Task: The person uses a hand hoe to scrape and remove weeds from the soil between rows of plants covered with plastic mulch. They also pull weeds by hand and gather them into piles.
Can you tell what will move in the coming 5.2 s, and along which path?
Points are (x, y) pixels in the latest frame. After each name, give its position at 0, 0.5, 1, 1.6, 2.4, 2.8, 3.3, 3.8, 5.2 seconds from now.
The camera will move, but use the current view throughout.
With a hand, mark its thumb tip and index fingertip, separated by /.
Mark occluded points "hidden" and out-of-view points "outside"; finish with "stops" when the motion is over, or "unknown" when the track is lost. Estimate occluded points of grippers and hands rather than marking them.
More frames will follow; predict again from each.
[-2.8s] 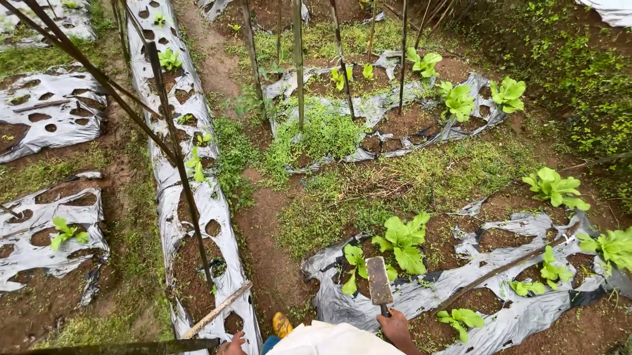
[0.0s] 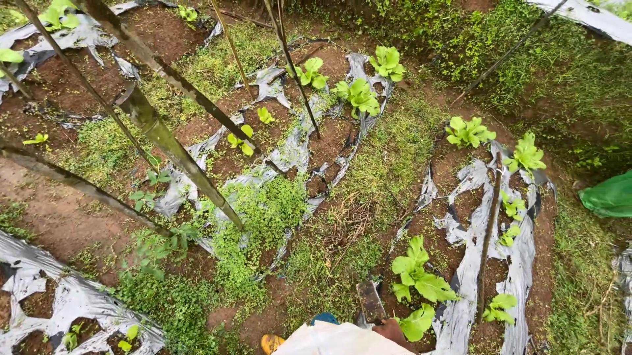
cleaver-like hand hoe with black handle: (372, 304) (378, 302) (380, 267) (346, 248) (319, 269) (311, 262) (245, 258) (201, 258) (151, 254)
right hand: (374, 335)/(374, 331) (377, 333)/(375, 326) (384, 286)/(386, 288) (365, 266)/(363, 264) (344, 281)/(350, 277) (335, 275)/(339, 275) (272, 274)/(277, 274) (226, 264)/(226, 254) (168, 253)/(175, 243)

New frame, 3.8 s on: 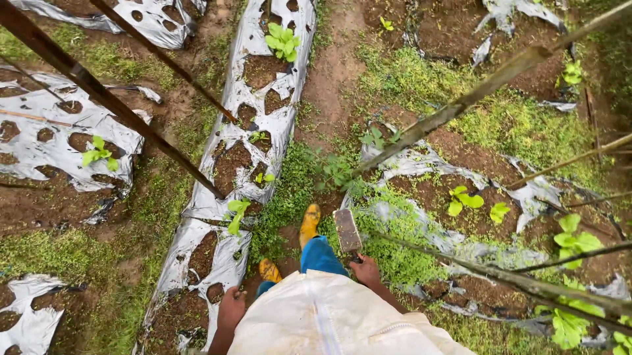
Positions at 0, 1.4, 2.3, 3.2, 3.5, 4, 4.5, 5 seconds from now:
cleaver-like hand hoe with black handle: (348, 234) (334, 182) (296, 194) (290, 159) (292, 166) (290, 160) (296, 179) (286, 182)
left hand: (245, 290)/(240, 286) (261, 251)/(255, 251) (230, 239)/(218, 232) (204, 205)/(197, 203) (206, 201)/(199, 198) (206, 203)/(200, 201) (206, 206)/(199, 201) (205, 209)/(197, 203)
right hand: (351, 263)/(357, 254) (342, 201)/(348, 197) (298, 206)/(296, 206) (288, 169)/(288, 172) (291, 178)/(289, 180) (289, 176)/(286, 177) (296, 195)/(296, 199) (287, 196)/(285, 200)

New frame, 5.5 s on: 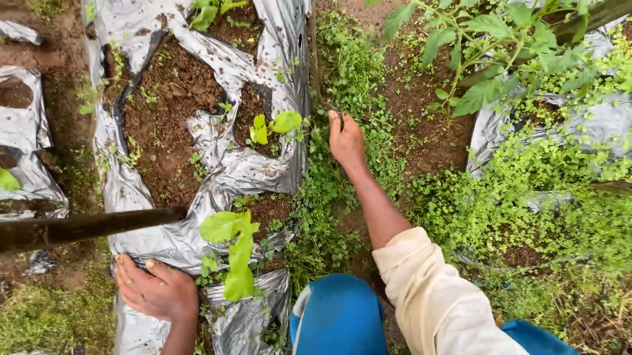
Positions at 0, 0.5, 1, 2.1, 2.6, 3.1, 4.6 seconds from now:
cleaver-like hand hoe with black handle: (316, 79) (347, 77) (378, 89) (330, 106) (366, 129) (337, 179) (325, 181)
right hand: (332, 116)/(329, 124) (354, 114)/(349, 129) (378, 127)/(371, 135) (344, 148)/(337, 164) (361, 179)/(354, 185) (346, 217)/(345, 231) (335, 222)/(337, 227)

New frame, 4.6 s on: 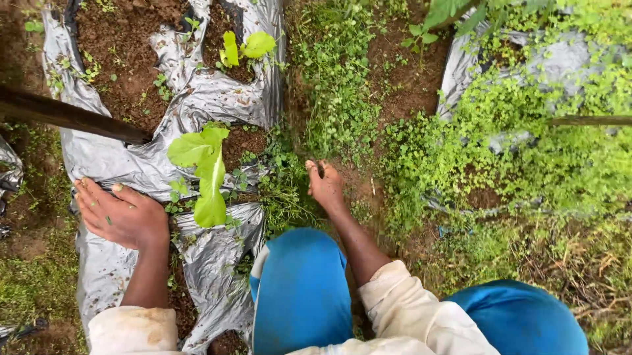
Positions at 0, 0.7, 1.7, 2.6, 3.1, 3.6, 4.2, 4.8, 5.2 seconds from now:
cleaver-like hand hoe with black handle: (299, 123) (342, 124) (307, 144) (334, 125) (386, 125) (381, 138) (357, 125) (372, 145) (374, 147)
left hand: (112, 189)/(84, 178) (114, 193)/(89, 182) (111, 191)/(86, 181) (115, 192)/(88, 182) (119, 185)/(87, 178) (123, 191)/(92, 189) (307, 194)/(301, 169) (292, 165)/(291, 154) (292, 168)/(287, 162)
right hand: (309, 164)/(311, 171) (341, 166)/(336, 178) (318, 189)/(310, 201) (338, 169)/(331, 178) (426, 152)/(435, 161) (417, 154)/(425, 156) (390, 134)/(395, 137) (415, 159)/(409, 156) (416, 158)/(412, 152)

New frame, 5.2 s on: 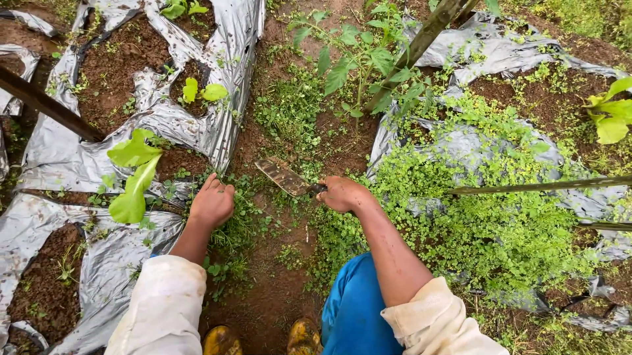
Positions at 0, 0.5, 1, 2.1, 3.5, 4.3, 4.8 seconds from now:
cleaver-like hand hoe with black handle: (287, 178) (286, 175) (285, 175) (276, 176) (251, 178) (261, 175) (263, 170)
left hand: (228, 197)/(228, 193) (255, 230)/(250, 231) (217, 185)/(216, 178) (237, 241)/(240, 236) (223, 243)/(224, 234) (233, 272)/(230, 276) (230, 245)/(221, 239)
right hand: (321, 193)/(324, 191) (323, 192)/(320, 192) (321, 192)/(320, 188) (318, 185)/(313, 182) (294, 185)/(286, 181) (301, 187)/(295, 180) (299, 191)/(301, 181)

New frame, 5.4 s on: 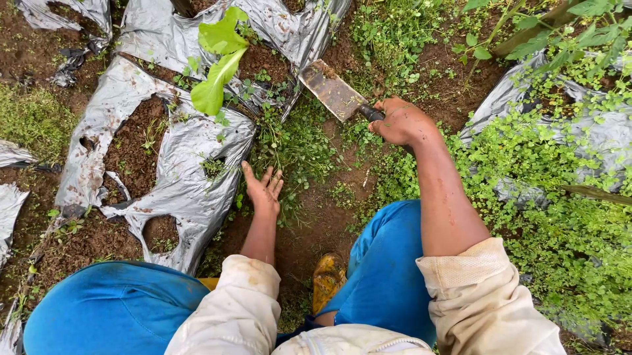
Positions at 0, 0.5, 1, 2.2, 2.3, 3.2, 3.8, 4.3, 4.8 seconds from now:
cleaver-like hand hoe with black handle: (337, 94) (347, 89) (340, 82) (338, 68) (341, 70) (347, 69) (332, 65) (337, 67) (345, 66)
handful of green weeds: (267, 158) (279, 151) (271, 147) (227, 136) (259, 134) hidden hidden hidden hidden
left hand: (242, 161)/(254, 169) (281, 157)/(290, 165) (276, 151)/(282, 157) (221, 138)/(223, 139) (261, 145)/(262, 148) (245, 99)/(241, 93) (280, 130)/(273, 113) (268, 119)/(266, 119) (262, 134)/(264, 125)
right hand: (372, 122)/(375, 113) (381, 125)/(380, 117) (383, 116)/(381, 106) (380, 107)/(378, 92) (379, 107)/(380, 94) (388, 113)/(387, 97) (374, 108)/(371, 93) (378, 110)/(377, 95) (386, 112)/(385, 95)

